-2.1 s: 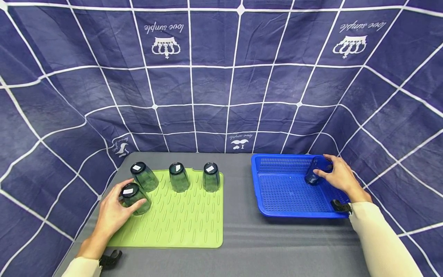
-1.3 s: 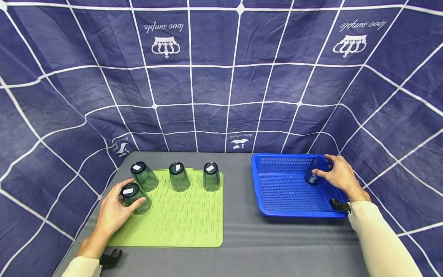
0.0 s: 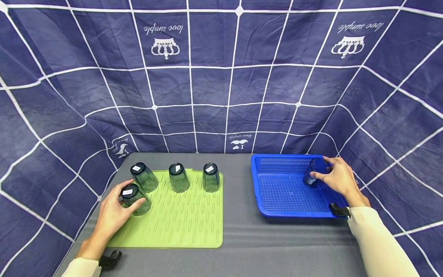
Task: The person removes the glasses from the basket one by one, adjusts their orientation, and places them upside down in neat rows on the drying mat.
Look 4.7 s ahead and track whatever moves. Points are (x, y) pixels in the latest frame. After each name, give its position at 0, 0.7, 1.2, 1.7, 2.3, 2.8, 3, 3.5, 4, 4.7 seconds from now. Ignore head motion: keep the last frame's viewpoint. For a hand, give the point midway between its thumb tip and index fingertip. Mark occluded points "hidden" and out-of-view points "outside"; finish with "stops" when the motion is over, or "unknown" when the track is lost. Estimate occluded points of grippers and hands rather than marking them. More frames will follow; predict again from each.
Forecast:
dark translucent drinking glass: (315, 172) (311, 168) (305, 167) (299, 165) (295, 166) (285, 166) (280, 168) (266, 166) (248, 170) (242, 177)
left hand: (132, 192) (132, 192) (131, 191) (132, 184) (150, 179) (184, 176) (198, 175) (212, 174) (218, 169) (224, 172)
right hand: (319, 166) (315, 162) (309, 162) (304, 162) (301, 164) (294, 166) (288, 167) (276, 167) (257, 171) (252, 179)

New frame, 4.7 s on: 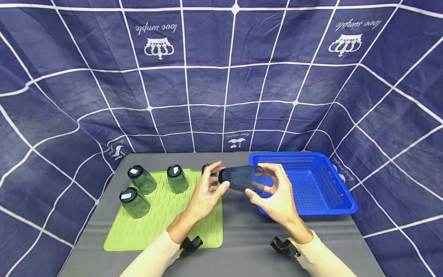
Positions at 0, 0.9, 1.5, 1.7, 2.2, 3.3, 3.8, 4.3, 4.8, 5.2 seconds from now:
dark translucent drinking glass: (241, 179) (237, 185) (231, 186) (229, 187) (223, 187) (222, 190) (223, 191) (224, 193) (223, 196) (221, 200)
left hand: (223, 174) (223, 180) (219, 181) (216, 181) (210, 180) (208, 181) (211, 184) (216, 186) (218, 190) (219, 195)
right hand: (251, 181) (248, 186) (246, 188) (243, 190) (238, 192) (229, 198) (228, 200) (228, 203) (226, 206) (222, 208)

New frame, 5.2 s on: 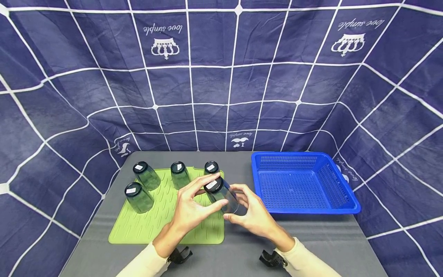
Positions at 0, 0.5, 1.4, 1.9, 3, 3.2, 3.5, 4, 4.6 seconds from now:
dark translucent drinking glass: (222, 195) (218, 200) (208, 196) (202, 195) (185, 195) (183, 195) (181, 196) (176, 195) (175, 194)
left hand: (220, 190) (217, 196) (208, 193) (201, 192) (183, 189) (181, 189) (178, 189) (174, 189) (174, 189)
right hand: (223, 204) (220, 208) (227, 200) (232, 197) (249, 190) (252, 188) (256, 188) (261, 187) (268, 187)

